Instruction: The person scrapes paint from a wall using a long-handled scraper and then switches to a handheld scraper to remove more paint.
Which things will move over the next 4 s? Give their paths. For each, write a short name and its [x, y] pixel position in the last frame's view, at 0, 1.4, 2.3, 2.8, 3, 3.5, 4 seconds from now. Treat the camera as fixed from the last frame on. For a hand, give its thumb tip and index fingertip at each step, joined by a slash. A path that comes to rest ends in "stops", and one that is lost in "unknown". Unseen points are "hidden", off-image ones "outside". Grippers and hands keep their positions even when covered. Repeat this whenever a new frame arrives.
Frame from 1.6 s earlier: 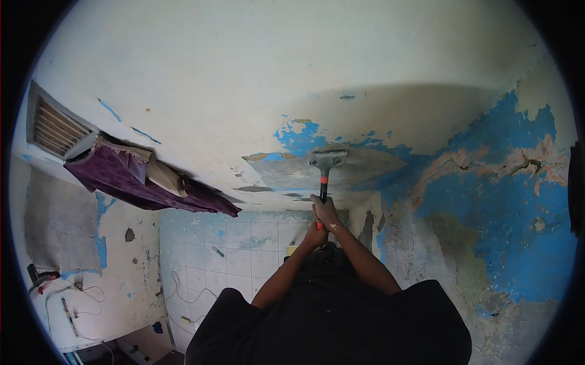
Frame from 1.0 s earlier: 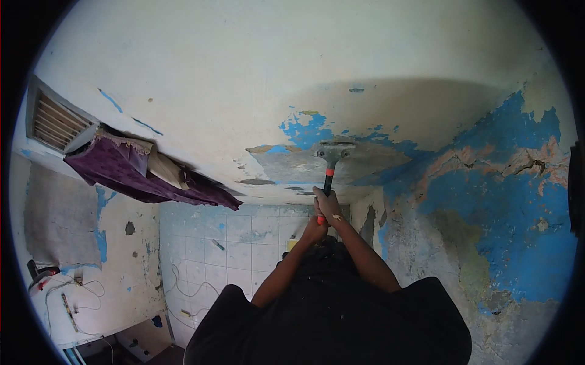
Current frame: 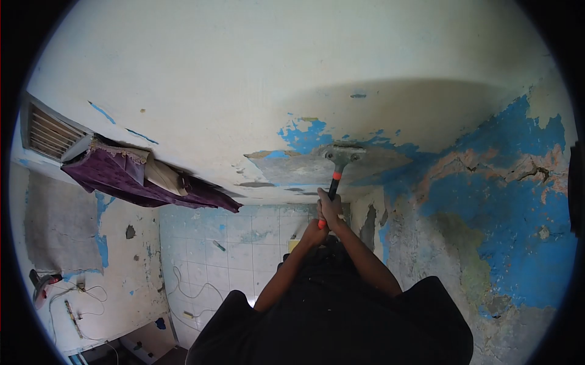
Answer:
right hand: [320, 189]/[323, 206] [322, 184]/[324, 203] [324, 183]/[326, 201] [326, 178]/[327, 197] [324, 185]/[326, 203] [322, 187]/[322, 202] [319, 189]/[320, 204]

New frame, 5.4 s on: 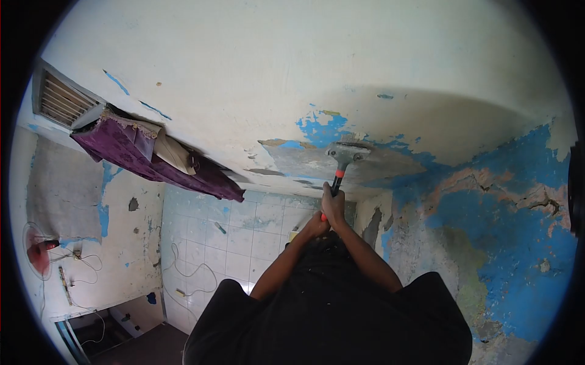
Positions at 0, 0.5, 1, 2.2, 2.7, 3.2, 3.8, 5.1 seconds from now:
paint scraper with black and orange handle: [339, 177] [341, 176] [343, 169] [348, 176] [344, 171] [360, 175] stops
left hand: [333, 219]/[332, 220] [334, 218]/[334, 213] [341, 209]/[340, 199] [354, 217]/[355, 212] [378, 218]/[382, 218] [388, 226]/[393, 227] [393, 231]/[397, 233] [383, 229]/[386, 233]
right hand: [325, 183]/[324, 200] [326, 181]/[326, 198] [328, 174]/[329, 189] [337, 180]/[340, 197] [345, 173]/[344, 182] [357, 180]/[358, 184] [358, 182]/[361, 190] [355, 181]/[356, 188]

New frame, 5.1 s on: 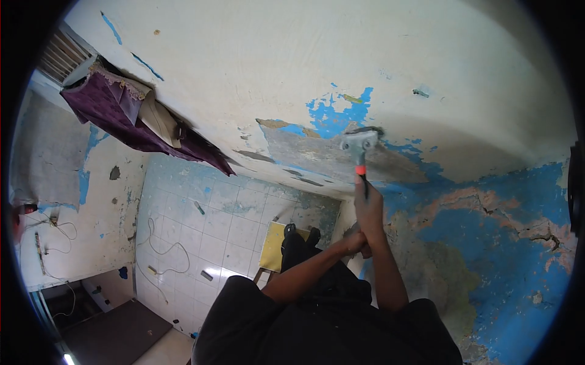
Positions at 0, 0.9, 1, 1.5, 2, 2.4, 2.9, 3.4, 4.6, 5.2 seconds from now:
paint scraper with black and orange handle: [361, 173] [359, 174] [356, 171] [353, 172] [350, 169] [356, 175] [358, 172] [352, 165] [340, 160] [356, 168]
left hand: [377, 236]/[379, 241] [373, 230]/[377, 232] [373, 231]/[377, 233] [362, 232]/[363, 235] [359, 227]/[359, 229] [362, 225]/[365, 222] [364, 224]/[367, 221] [368, 222]/[373, 223] [371, 228]/[376, 226] [379, 228]/[384, 229]
right hand: [359, 181]/[357, 189] [354, 179]/[353, 188] [352, 177]/[351, 187] [350, 175]/[345, 185] [348, 174]/[344, 190] [352, 176]/[346, 190] [353, 176]/[349, 191] [352, 168]/[348, 175] [338, 167]/[341, 179] [351, 173]/[355, 185]

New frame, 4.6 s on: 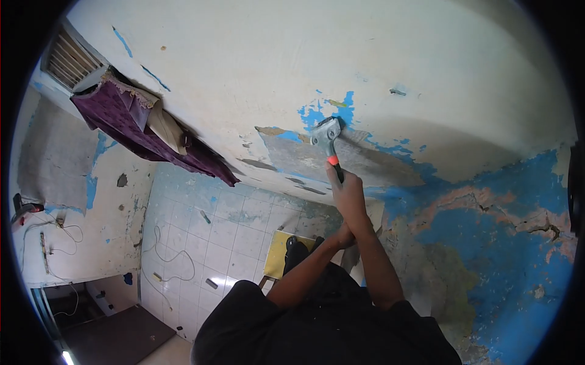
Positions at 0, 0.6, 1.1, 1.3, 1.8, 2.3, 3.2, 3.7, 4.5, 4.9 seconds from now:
paint scraper with black and orange handle: [335, 163] [350, 171] [352, 172] [322, 158] [346, 169] [350, 170] [340, 178] [349, 171] stops
left hand: [367, 230]/[373, 229] [375, 230]/[381, 231] [381, 243]/[384, 236] [374, 232]/[377, 230] [379, 233]/[385, 236] [381, 238]/[387, 235] [361, 235]/[368, 257] [410, 238]/[393, 256] [415, 225]/[401, 246] [412, 227]/[397, 247]
right hand: [330, 169]/[335, 181] [343, 175]/[348, 187] [347, 176]/[351, 188] [323, 168]/[334, 177] [339, 172]/[347, 184] [340, 174]/[348, 186] [345, 166]/[332, 178] [352, 157]/[347, 168] stops

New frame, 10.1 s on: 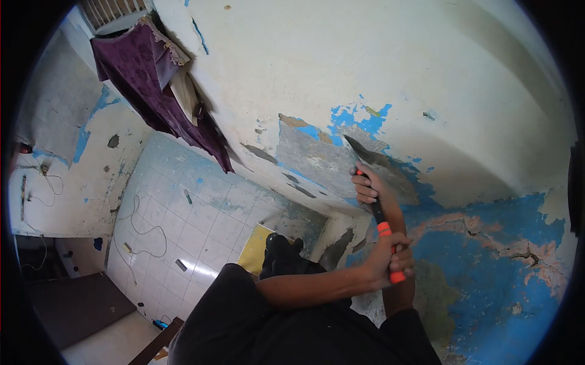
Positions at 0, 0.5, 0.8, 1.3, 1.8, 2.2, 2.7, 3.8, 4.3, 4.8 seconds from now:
paint scraper with black and orange handle: [363, 175] [362, 175] [358, 174] [356, 177] [362, 181] [362, 184] [354, 183] [355, 179] stops
left hand: [411, 237]/[396, 248] [411, 237]/[397, 248] [407, 232]/[394, 244] [400, 240]/[384, 249] [402, 247]/[388, 257] [397, 245]/[385, 255] [386, 241]/[376, 250] [385, 231]/[388, 237] stops
right hand: [358, 159]/[353, 169] [357, 159]/[352, 169] [354, 163]/[350, 174] [353, 164]/[350, 174] [360, 168]/[355, 179] [362, 170]/[355, 182] [354, 168]/[347, 181] [348, 169]/[344, 183] [349, 167]/[344, 181] [344, 164]/[340, 178]

